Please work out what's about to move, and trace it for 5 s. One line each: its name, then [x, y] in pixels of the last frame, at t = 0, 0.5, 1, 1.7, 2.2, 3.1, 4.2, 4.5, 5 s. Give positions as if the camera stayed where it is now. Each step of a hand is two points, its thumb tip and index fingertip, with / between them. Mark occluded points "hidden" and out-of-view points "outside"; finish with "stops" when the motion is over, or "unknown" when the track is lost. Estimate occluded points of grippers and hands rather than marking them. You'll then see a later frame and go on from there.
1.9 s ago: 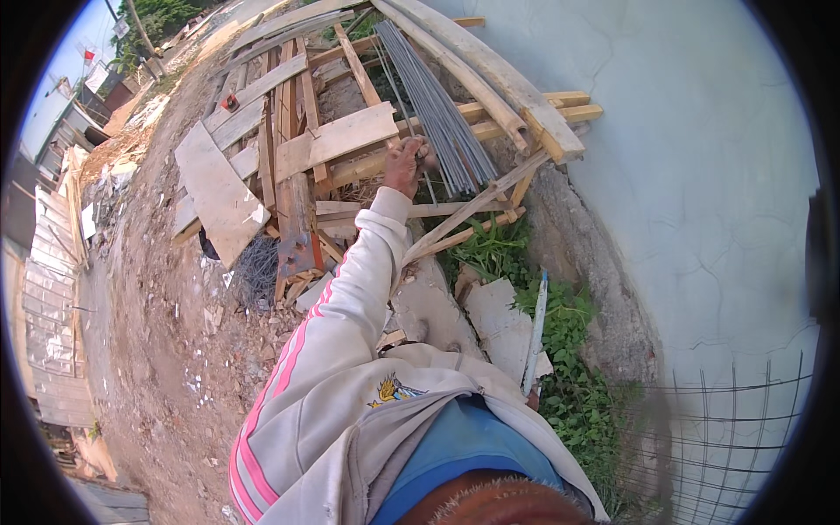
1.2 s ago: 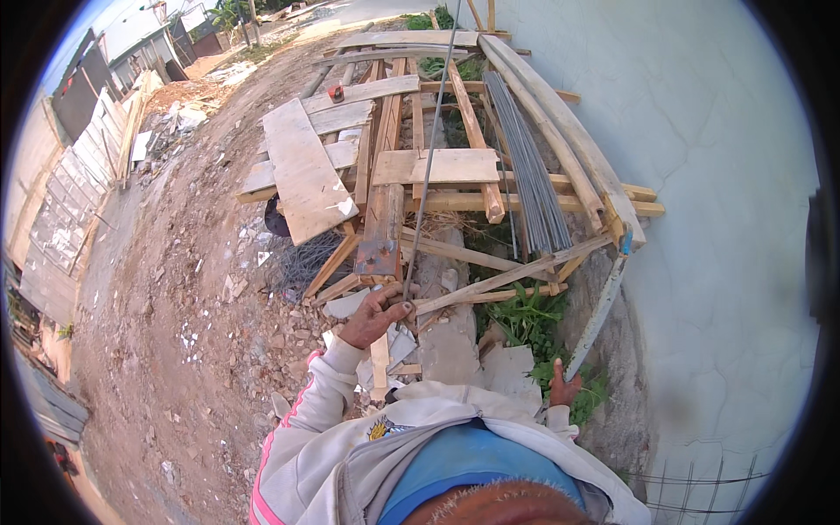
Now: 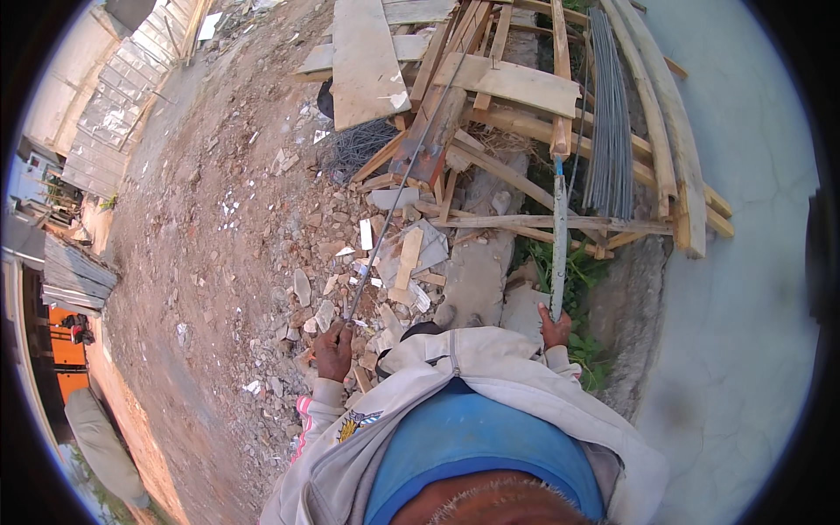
thin steel rebar rod: [411, 165] [414, 155] [417, 151] [409, 166] [406, 171] [398, 190] [363, 220] [364, 207] [330, 182]
pale blue pipe-handled rebar bender: [559, 239] [542, 246] [551, 247] [553, 240] [516, 241] [473, 240] [453, 238] [452, 244] [410, 254]
left hand: [347, 328]/[349, 331] [347, 334]/[350, 335] [346, 338]/[354, 344] [334, 329]/[339, 337] [308, 312]/[311, 317] [313, 309]/[316, 315] [276, 352]/[277, 352] [263, 333]/[265, 332] [236, 231]/[237, 226]
right hand: [540, 305]/[544, 310] [531, 309]/[537, 315] [537, 312]/[541, 317] [540, 308]/[545, 315] [531, 321]/[536, 323] [497, 320]/[507, 324] [476, 310]/[490, 310] [463, 317]/[475, 324] [387, 318]/[405, 328]

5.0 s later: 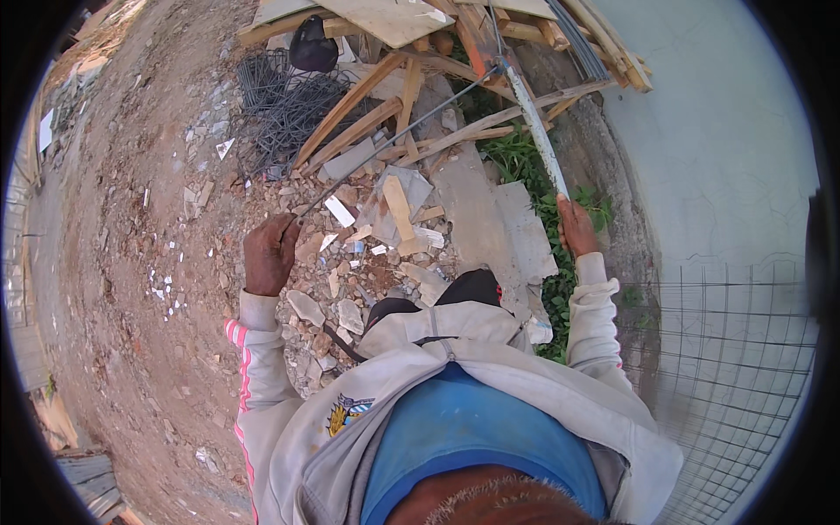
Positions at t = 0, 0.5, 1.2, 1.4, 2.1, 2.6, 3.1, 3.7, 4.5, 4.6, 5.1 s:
thin steel rebar rod: [483, 79] [466, 67] [458, 45] [456, 38] [460, 27] [482, 46] [485, 50] [498, 59] outside outside [506, 25]
pale blue pipe-handled rebar bender: [541, 138] [529, 140] [503, 142] [492, 144] [475, 141] [465, 133] [472, 154] [520, 122] outside outside [582, 108]
left hand: [297, 225]/[293, 218] [271, 180]/[269, 177] [256, 99]/[257, 96] [259, 77]/[257, 77] [278, 48]/[278, 48] [279, 40]/[276, 42] [272, 64]/[267, 66] [357, 66]/[353, 63] outside outside [354, 29]/[350, 33]
right hand: [562, 195]/[557, 207] [538, 206]/[538, 221] [482, 206]/[478, 226] [460, 203]/[458, 222] [419, 183]/[418, 220] [406, 170]/[411, 201] [404, 198]/[417, 219] [452, 148]/[454, 160] [537, 3]/[547, 9] [530, 6]/[538, 12] [542, 151]/[554, 166]

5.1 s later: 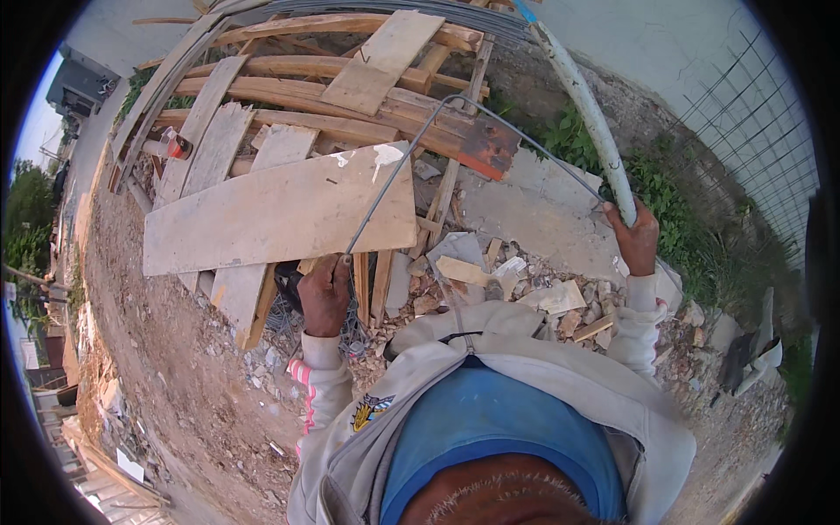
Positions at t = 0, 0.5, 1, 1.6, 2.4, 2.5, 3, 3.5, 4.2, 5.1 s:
thin steel rebar rod: [455, 97] [471, 121] [472, 125] [452, 110] [448, 115] [448, 116] [450, 114] [450, 115] [451, 113] [471, 107]
pale blue pipe-handled rebar bender: [593, 118] [602, 152] [601, 156] [586, 136] [600, 156] [604, 159] [601, 172] [589, 147] [589, 158] [586, 228]
left hand: [341, 261]/[340, 265] [343, 273]/[338, 277] [340, 259]/[332, 270] [353, 241]/[343, 237] [421, 142]/[421, 133] [422, 142]/[422, 132] [425, 139]/[422, 129] [425, 140]/[419, 132] [424, 137]/[422, 129] [439, 115]/[435, 112]
right hand: [606, 204]/[618, 201] [603, 232]/[612, 236] [600, 235]/[610, 242] [590, 217]/[605, 214] [620, 235]/[629, 230] [635, 237]/[641, 228] [641, 190]/[649, 181] [626, 143]/[623, 130] [628, 162]/[628, 145] [601, 291]/[613, 284]

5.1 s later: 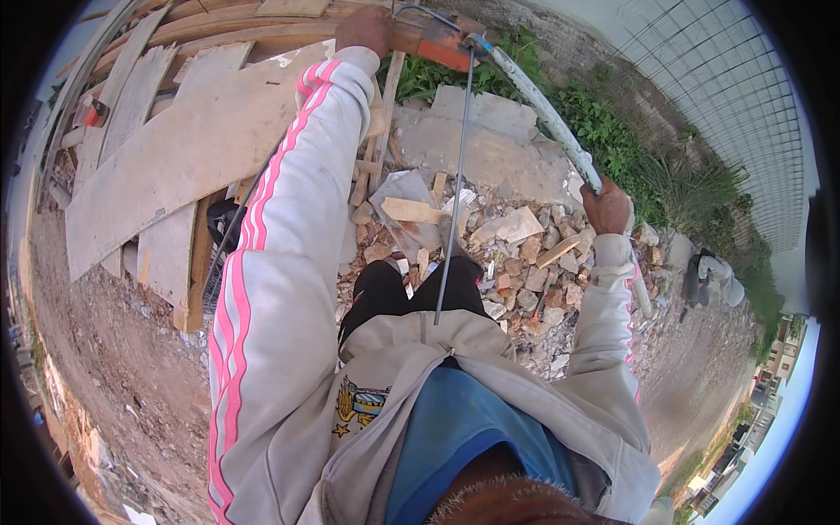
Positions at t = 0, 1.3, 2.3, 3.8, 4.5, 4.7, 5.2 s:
thin steel rebar rod: [423, 10] [421, 14] [432, 14] [429, 7] [407, 12] [406, 16] outside
pale blue pipe-handled rebar bender: [556, 125] [542, 141] [521, 154] [512, 143] [525, 143] [515, 137] [571, 134]
left hand: [388, 19]/[381, 20] [388, 24]/[381, 27] [398, 26]/[392, 28] [395, 143]/[395, 101] [426, 123]/[418, 99] [442, 99]/[436, 92] [462, 15]/[447, 10]
right hand: [585, 186]/[594, 179] [568, 204]/[576, 198] [526, 240]/[539, 233] [518, 225]/[533, 238] [532, 220]/[544, 224] [525, 220]/[538, 220] [545, 206]/[552, 212]

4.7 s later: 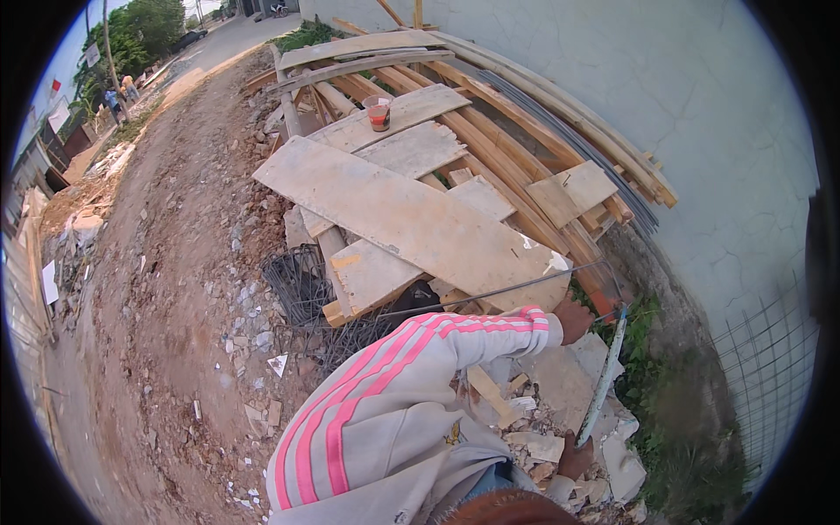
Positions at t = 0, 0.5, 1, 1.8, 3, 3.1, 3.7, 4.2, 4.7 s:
thin steel rebar rod: [601, 266] [668, 249] [686, 261] [570, 217] [544, 185] [540, 184] [580, 231] [581, 248] [581, 252]
pale blue pipe-handled rebar bender: [604, 381] [637, 396] [654, 357] [669, 320] [645, 272] [641, 272] [659, 364] [653, 356] [655, 341]
left hand: [584, 332]/[583, 325] [631, 301]/[627, 293] [673, 289]/[672, 293] [550, 222]/[538, 221] [568, 217]/[559, 193] stops
right hand: [572, 435]/[578, 441] [591, 433]/[591, 440] [618, 401]/[616, 396] [647, 375]/[649, 377] [623, 318]/[625, 323] [623, 319]/[626, 324] [661, 394]/[668, 392] [673, 371]/[680, 366] [677, 345]/[683, 337]

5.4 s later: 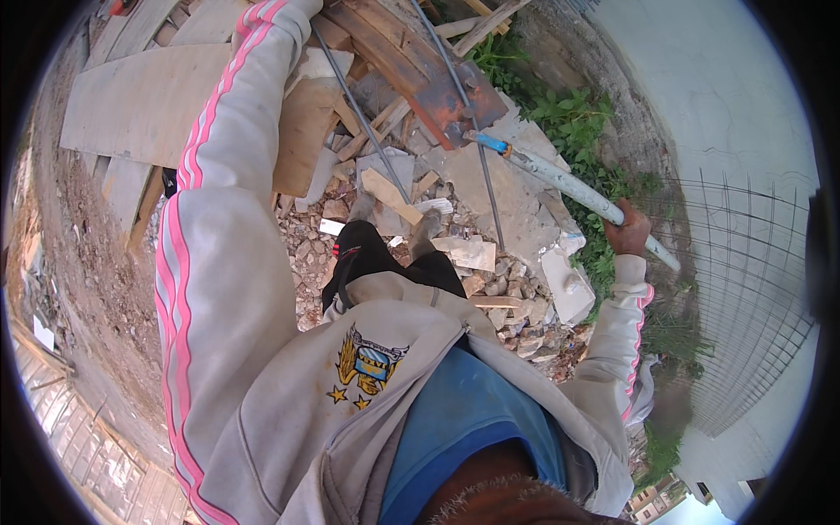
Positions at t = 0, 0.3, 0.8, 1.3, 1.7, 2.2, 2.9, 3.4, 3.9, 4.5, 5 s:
thin steel rebar rod: [430, 29] [428, 19] outside outside outside outside outside outside outside outside outside
pale blue pipe-handled rebar bender: [575, 190] [538, 232] [509, 253] [484, 251] [500, 267] [500, 270] [499, 273] [460, 275] [445, 261] [458, 235] [484, 252]
right hand: [604, 215]/[614, 209] [549, 284]/[563, 284] [486, 323]/[500, 327] [456, 339]/[477, 336] [464, 379]/[478, 379] [454, 376]/[466, 378] [460, 391]/[475, 390] [399, 375]/[411, 382] [379, 366]/[390, 373] [406, 330]/[421, 330] [422, 333]/[430, 338]

